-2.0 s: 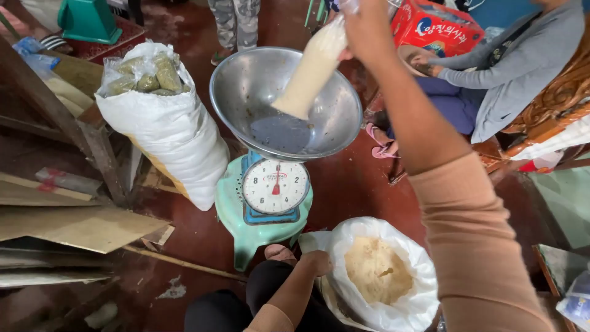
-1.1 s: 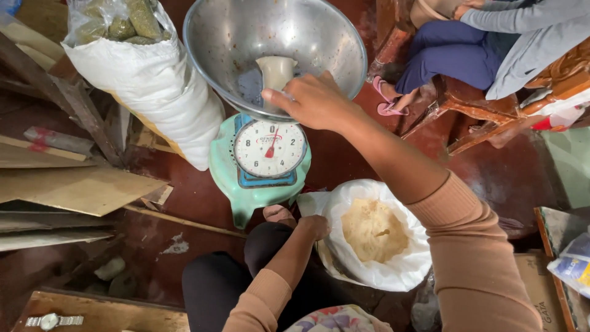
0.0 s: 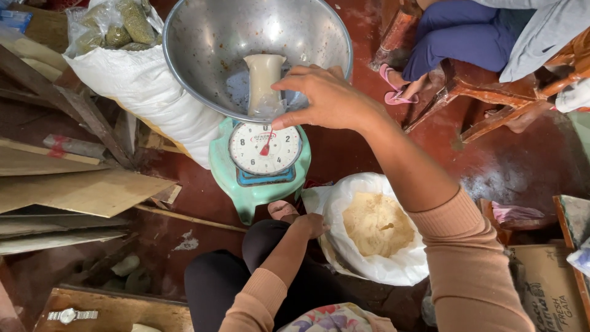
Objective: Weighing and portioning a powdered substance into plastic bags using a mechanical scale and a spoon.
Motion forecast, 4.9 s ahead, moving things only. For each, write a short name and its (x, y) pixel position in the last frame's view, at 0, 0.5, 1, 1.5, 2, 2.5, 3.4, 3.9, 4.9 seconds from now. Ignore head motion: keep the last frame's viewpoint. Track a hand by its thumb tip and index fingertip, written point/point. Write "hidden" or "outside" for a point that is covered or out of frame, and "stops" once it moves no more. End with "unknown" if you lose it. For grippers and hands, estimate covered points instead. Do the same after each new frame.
clear plastic bag of beige powder: (265, 83) (264, 82) (263, 83) (263, 83) (263, 83) (263, 83) (257, 78) (255, 73) (249, 78)
gold metal spoon: (387, 226) (387, 226) (387, 226) (395, 227) (390, 215) (369, 221) (376, 229) stops
left hand: (330, 227)/(321, 224) (326, 226)/(317, 231) (328, 229)/(315, 234) (340, 223)/(332, 224) (329, 230)/(342, 217) (339, 219)/(347, 211) (253, 116)/(263, 103) (263, 92)/(246, 97) (220, 91)/(230, 90)
right hand: (270, 128)/(275, 90) (275, 100)/(280, 105) (385, 196)/(386, 198) (387, 223)/(392, 215) (389, 212)/(384, 210) (371, 213)/(365, 216) (383, 217)/(373, 223) (384, 217)/(373, 221) (389, 220)/(376, 223)

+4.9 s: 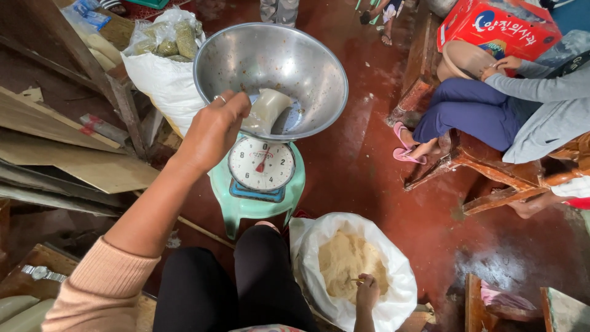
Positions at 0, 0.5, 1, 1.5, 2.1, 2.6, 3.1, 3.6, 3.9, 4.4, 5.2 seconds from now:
gold metal spoon: (357, 280) (359, 273) (361, 276) (362, 273) (370, 272) (374, 271) (377, 268) (378, 265) (378, 268) (385, 273) (386, 270)
left hand: (232, 116)/(240, 116) (218, 132)/(254, 117) (259, 134)/(255, 122) (262, 124)/(254, 122) (237, 120)/(257, 105) (238, 117)/(249, 112) (233, 114)/(251, 105) (235, 110)/(255, 101) (231, 117)/(256, 105) (235, 111)/(251, 105) (225, 111)/(248, 101)
right hand: (373, 275)/(359, 275) (379, 274)/(367, 270) (385, 283)/(371, 277) (389, 288)/(379, 281) (396, 292)/(386, 280) (402, 292)/(390, 280) (407, 290)/(395, 279) (407, 290)/(396, 279) (408, 293)/(396, 281) (413, 293)/(400, 282) (416, 293)/(403, 281)

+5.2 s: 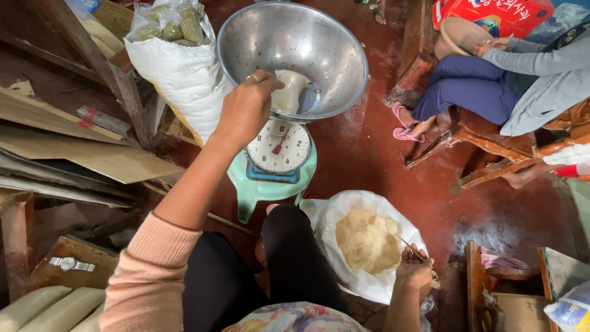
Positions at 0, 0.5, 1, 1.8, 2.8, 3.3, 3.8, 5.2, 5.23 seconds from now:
clear plastic bag of beige powder: (287, 91) (288, 92) (289, 93) (289, 93) (285, 93) (286, 97) (288, 92) (305, 95) (306, 95)
gold metal spoon: (405, 242) (413, 240) (422, 234) (412, 236) (426, 194) (357, 113) (325, 108) (330, 92) (330, 92)
left hand: (260, 95)/(281, 84) (270, 95)/(282, 86) (272, 95)/(283, 90) (275, 115)/(281, 114) (262, 99)/(270, 96) (269, 105)/(284, 90) (270, 107)/(290, 89) (292, 95)/(310, 75) (291, 96)/(309, 75)
right hand: (433, 261)/(420, 251) (446, 257)/(433, 248) (461, 251)/(443, 242) (449, 248)/(432, 243) (481, 203)/(456, 199) (421, 99)/(388, 103) (365, 95)/(344, 100) (351, 57)/(341, 76) (354, 58)/(343, 77)

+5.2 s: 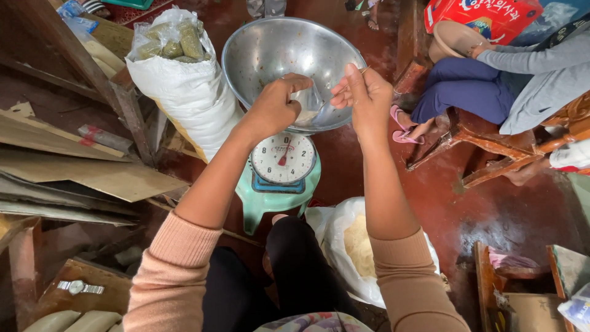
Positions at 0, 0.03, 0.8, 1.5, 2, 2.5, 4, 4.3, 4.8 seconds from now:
gold metal spoon: (330, 100) (330, 100) (341, 115) (377, 122) (411, 224) (366, 247) (391, 259) (408, 242) (406, 132)
left hand: (293, 105)/(310, 84) (292, 105)/(309, 84) (287, 106)/(303, 89) (301, 124)/(303, 96) (285, 119)/(286, 121) (288, 121)/(296, 106) (261, 128)/(267, 114) (260, 127)/(266, 114) (270, 116)/(276, 103)
right hand: (350, 65)/(340, 84) (353, 66)/(342, 84) (387, 108)/(362, 111) (433, 121)/(403, 120) (445, 223)/(428, 228) (367, 237)/(365, 245) (417, 266)/(407, 259) (442, 247)/(427, 242) (465, 119)/(436, 125)

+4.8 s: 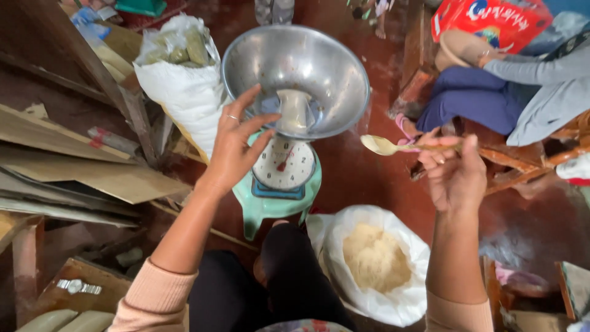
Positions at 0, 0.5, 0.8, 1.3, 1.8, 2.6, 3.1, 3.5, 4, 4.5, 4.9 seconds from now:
gold metal spoon: (410, 148) (343, 97) (301, 117) (391, 119) (383, 245) (377, 262) (402, 274) (407, 268) (405, 270) (419, 239) (413, 149)
left hand: (272, 130)/(279, 117) (280, 126)/(281, 125) (282, 125)/(281, 127) (277, 133)/(269, 94) (279, 142)/(268, 93) (290, 134)/(297, 113) (304, 119)/(305, 111) (305, 122)/(313, 108) (292, 134)/(302, 124) (288, 130)/(294, 121) (289, 135)/(290, 134)
right hand: (471, 137)/(442, 142) (385, 71)/(360, 83) (307, 112)/(300, 115) (436, 120)/(410, 120) (385, 239)/(383, 235) (391, 258)/(384, 258) (430, 279)/(414, 277) (437, 274)/(418, 271) (437, 276)/(418, 273) (462, 244)/(441, 243) (473, 133)/(440, 141)

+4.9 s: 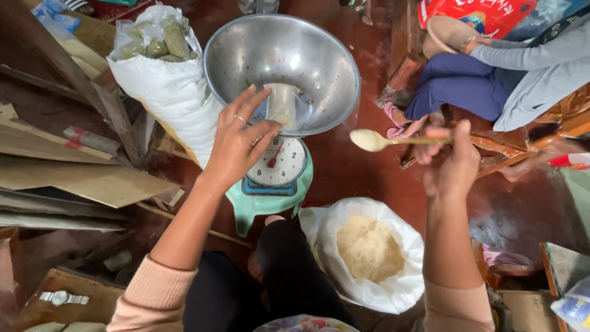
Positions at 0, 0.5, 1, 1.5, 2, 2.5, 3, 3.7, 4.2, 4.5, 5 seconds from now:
gold metal spoon: (404, 141) (337, 95) (312, 99) (326, 104) (406, 162) (382, 252) (373, 249) (421, 163) (396, 121) (401, 124) (335, 108)
left hand: (276, 131)/(277, 130) (281, 126)/(283, 128) (282, 125)/(283, 126) (278, 126)/(281, 115) (258, 135)/(246, 96) (275, 134)/(272, 98) (269, 132)/(272, 103) (278, 131)/(275, 121) (277, 127)/(277, 124) (278, 132)/(279, 123) (281, 136)/(280, 140)
right hand: (464, 123)/(430, 132) (388, 58)/(359, 77) (312, 79)/(315, 96) (355, 78)/(342, 93) (468, 159)/(440, 167) (382, 239)/(384, 252) (378, 243)/(375, 246) (480, 154)/(444, 159) (463, 106)/(420, 114) (470, 112)/(427, 117) (364, 84)/(346, 97)

